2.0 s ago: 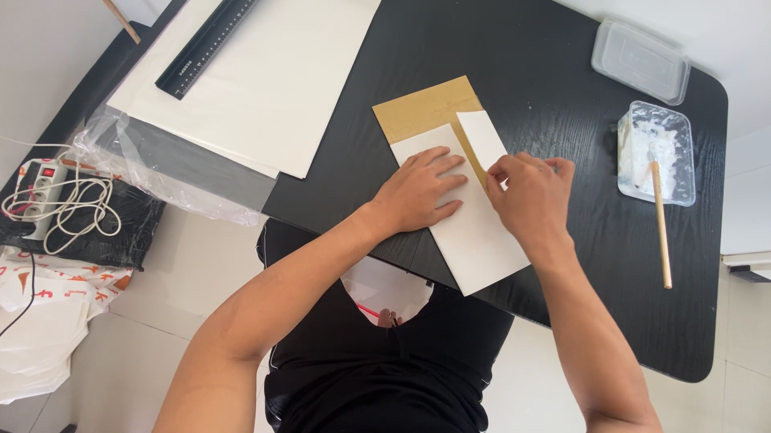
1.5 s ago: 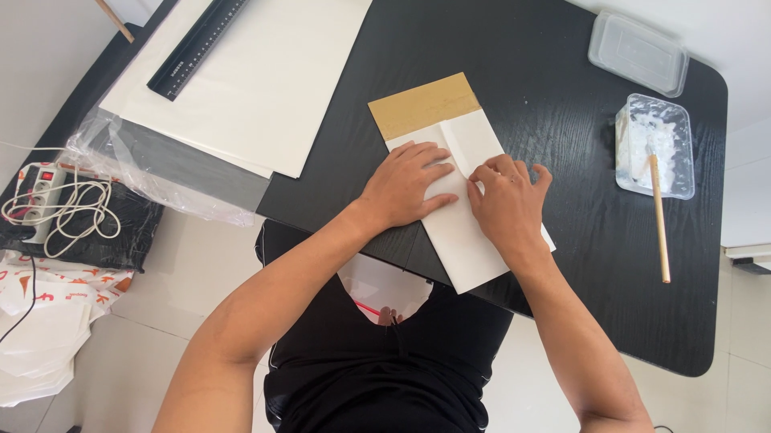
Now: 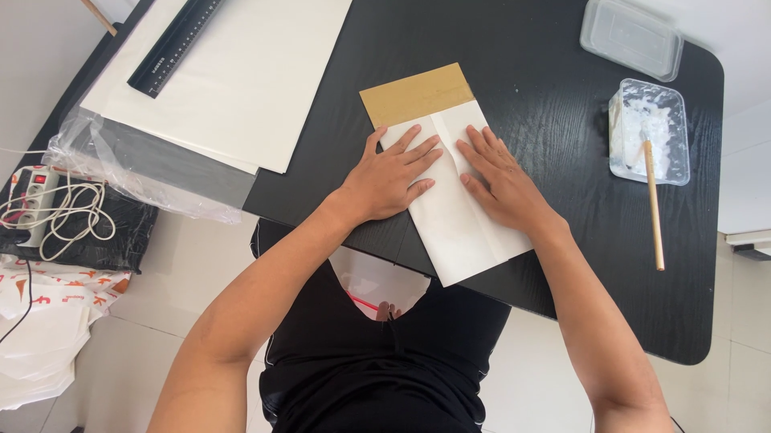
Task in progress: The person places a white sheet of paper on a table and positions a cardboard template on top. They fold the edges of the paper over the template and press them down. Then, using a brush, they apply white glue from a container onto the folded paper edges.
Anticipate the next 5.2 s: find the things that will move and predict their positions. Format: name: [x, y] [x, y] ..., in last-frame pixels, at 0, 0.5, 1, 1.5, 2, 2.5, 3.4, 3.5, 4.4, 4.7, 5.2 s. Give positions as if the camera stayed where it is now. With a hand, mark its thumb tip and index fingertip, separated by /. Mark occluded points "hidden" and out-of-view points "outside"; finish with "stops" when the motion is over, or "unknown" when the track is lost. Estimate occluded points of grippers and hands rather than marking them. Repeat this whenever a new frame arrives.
folded white paper sheet: [455, 195] [458, 194] [452, 191] [459, 190] [454, 189] [457, 188] [463, 186] [466, 186] [465, 181] [460, 188] [453, 194]
left hand: [432, 181]/[441, 153] [435, 182]/[441, 152] [397, 185]/[406, 158] [414, 180]/[426, 150] [420, 181]/[436, 151] [425, 184]/[435, 152] [441, 189]/[446, 149] [443, 190]/[447, 152] [445, 191]/[453, 152] [433, 188]/[452, 155] [414, 183]/[439, 160]
right hand: [459, 177]/[455, 144] [499, 150]/[493, 117] [500, 150]/[494, 118] [483, 162]/[482, 126] [456, 177]/[456, 142] [479, 171]/[484, 163] [493, 157]/[494, 160] [505, 152]/[507, 152] [478, 178]/[480, 174] [470, 198]/[469, 183] [482, 156]/[468, 137]

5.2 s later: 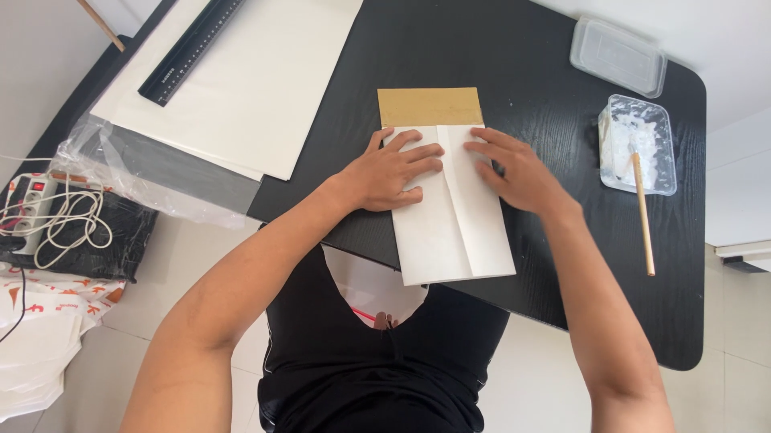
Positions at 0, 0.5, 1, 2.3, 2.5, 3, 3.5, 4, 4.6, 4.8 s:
folded white paper sheet: [452, 202] [448, 200] [442, 185] [450, 188] [450, 190] [452, 187] [457, 188] [456, 197] [450, 189] [448, 188]
brown cardboard template: [430, 106] [431, 105] [430, 92] [429, 91] [429, 93] [428, 91] [425, 91] [442, 100] [418, 93] [419, 92]
left hand: [414, 191]/[438, 169] [413, 187]/[436, 169] [417, 171]/[424, 145] [430, 202]/[443, 178] [431, 206]/[443, 181] [434, 205]/[445, 176] [448, 199]/[452, 173] stops
right hand: [479, 166]/[466, 147] [456, 160]/[451, 137] [453, 145]/[449, 122] [454, 142]/[450, 123] [455, 142]/[450, 123] [458, 137]/[466, 117] [450, 162]/[481, 159] [516, 147]/[521, 150] [464, 161]/[470, 159] [460, 167]/[467, 161]

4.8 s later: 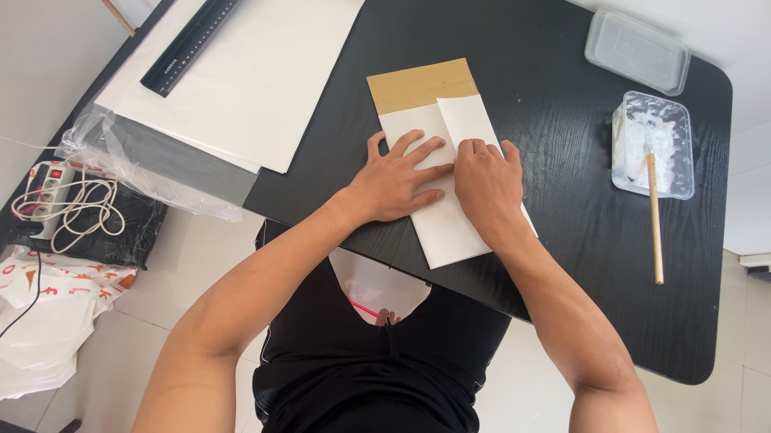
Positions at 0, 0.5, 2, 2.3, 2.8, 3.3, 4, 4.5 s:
left hand: [445, 192]/[455, 169] [442, 193]/[446, 155] [416, 183]/[427, 158] [415, 184]/[430, 160] [425, 325]/[446, 313] [378, 180]/[403, 152] [382, 240]/[413, 212] [385, 273]/[418, 247]
right hand: [464, 164]/[471, 159] [467, 155]/[467, 148] [454, 142]/[459, 110] [448, 145]/[444, 117] stops

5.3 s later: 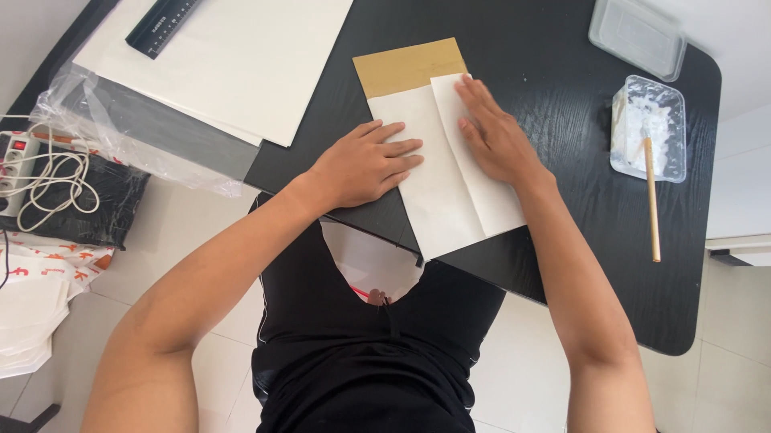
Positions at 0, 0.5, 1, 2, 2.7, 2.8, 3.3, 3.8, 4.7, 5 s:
folded white paper sheet: [446, 166] [457, 160] [460, 157] [466, 161] [466, 151] [465, 152] [466, 150] [463, 151] [468, 176] [466, 155]
brown cardboard template: [410, 67] [393, 76] [395, 77] [395, 76] [396, 76] [395, 76] [396, 75] [388, 84] stops
left hand: [407, 174]/[420, 161] [438, 196]/[440, 164] [436, 171]/[449, 155] [446, 161]/[447, 135] [448, 160]/[450, 141] [449, 160]/[453, 138] [449, 159]/[464, 137] [445, 165]/[463, 137] [449, 166]/[450, 141] [449, 165]/[453, 140]
right hand: [463, 120]/[458, 83] [472, 144]/[476, 133] [473, 148]/[475, 146] [491, 132]/[491, 130] [483, 152]/[480, 148] [483, 157]/[478, 148] [477, 168]/[474, 152] [473, 141]/[474, 137] [441, 99]/[466, 81] [463, 120]/[496, 110]

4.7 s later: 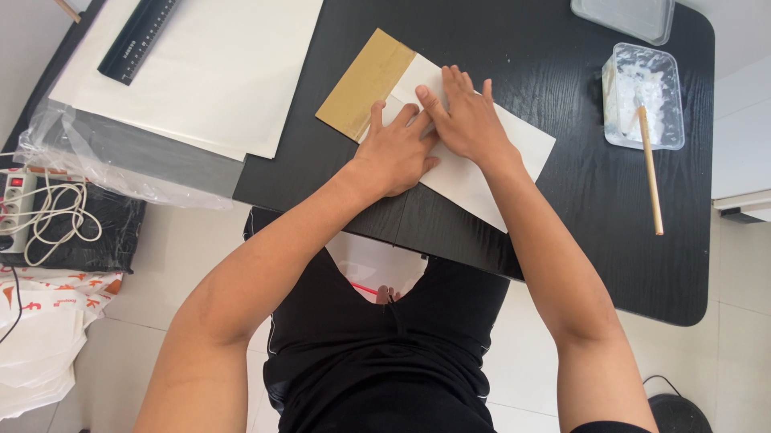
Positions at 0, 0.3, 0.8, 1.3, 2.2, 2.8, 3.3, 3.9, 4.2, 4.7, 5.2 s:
folded white paper sheet: [458, 166] [454, 144] [458, 141] [447, 151] [466, 182] [456, 178] [450, 181] [449, 178] [452, 180] [449, 179] [446, 158]
brown cardboard template: [366, 84] [366, 85] [368, 83] [348, 99] [365, 100] [354, 100] [347, 106] [344, 105] stops
wooden glue brush: [649, 166] [649, 166] [649, 166] [649, 166] [649, 166] [649, 166] [677, 157] [646, 173] stops
left hand: [438, 158]/[436, 132] [437, 157]/[440, 131] [439, 156]/[441, 129] [424, 170]/[426, 141] [461, 140]/[451, 105] [458, 132]/[440, 104] [452, 129]/[435, 105] [449, 128]/[432, 105] [446, 121]/[431, 101] [444, 117]/[432, 100] [442, 109]/[429, 95]
right hand: [420, 91]/[446, 69] [446, 110]/[480, 95] [508, 156]/[547, 140] [519, 181]/[517, 157] [569, 153]/[566, 138] [601, 195]/[633, 178] [676, 147]/[689, 143] [664, 187]/[667, 167] [719, 178]/[715, 167] outside outside

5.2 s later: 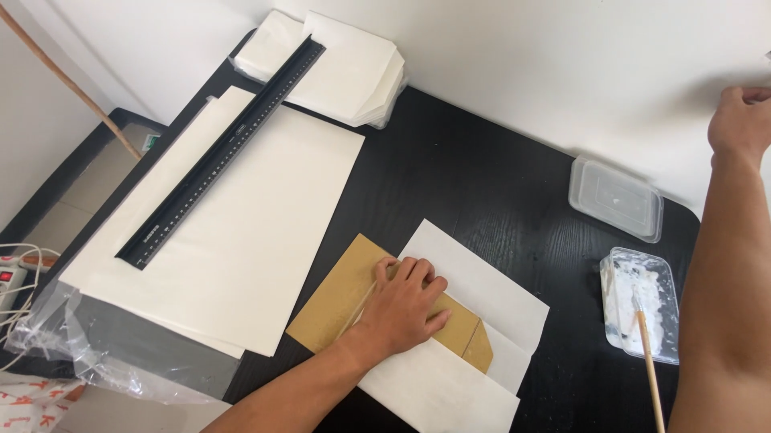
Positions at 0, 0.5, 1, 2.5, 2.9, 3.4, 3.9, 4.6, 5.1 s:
brown cardboard template: [345, 293] [345, 293] [345, 293] [346, 296] [345, 312] [349, 322] [347, 309] [349, 294] [349, 291]
wooden glue brush: [649, 369] [649, 369] [649, 369] [649, 369] [649, 369] [649, 369] [649, 369] [742, 307] [713, 313]
left hand: [447, 310]/[435, 293] [447, 309]/[435, 292] [448, 310]/[436, 293] [451, 312]/[438, 293] [447, 316]/[434, 298] [455, 330]/[436, 294] [460, 336]/[436, 301] [451, 321]/[441, 297] [441, 302]/[440, 293]
right hand: [739, 91]/[740, 93] [739, 90]/[739, 95] [740, 88]/[750, 94] outside outside/[421, 379] [401, 428]/[433, 366] [626, 417]/[695, 420] [741, 312]/[730, 314] [737, 332]/[727, 324]

